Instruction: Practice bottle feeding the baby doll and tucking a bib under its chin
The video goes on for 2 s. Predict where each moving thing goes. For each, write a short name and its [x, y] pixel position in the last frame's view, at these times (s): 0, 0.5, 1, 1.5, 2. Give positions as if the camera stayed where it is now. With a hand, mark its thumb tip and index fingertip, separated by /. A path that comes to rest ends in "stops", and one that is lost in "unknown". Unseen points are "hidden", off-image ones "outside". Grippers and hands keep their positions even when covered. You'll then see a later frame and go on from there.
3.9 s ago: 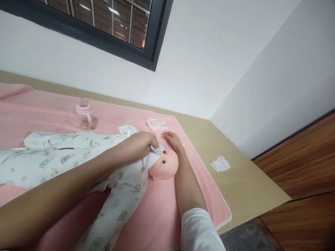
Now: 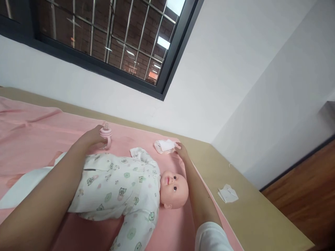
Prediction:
clear bottle cap: hidden [184, 161] [184, 143] [176, 142] [167, 142]
right hand: [176, 147]/[175, 142] [181, 162]/[188, 156] [183, 143]/[188, 138] [172, 143]/[177, 131] [169, 150]/[173, 127]

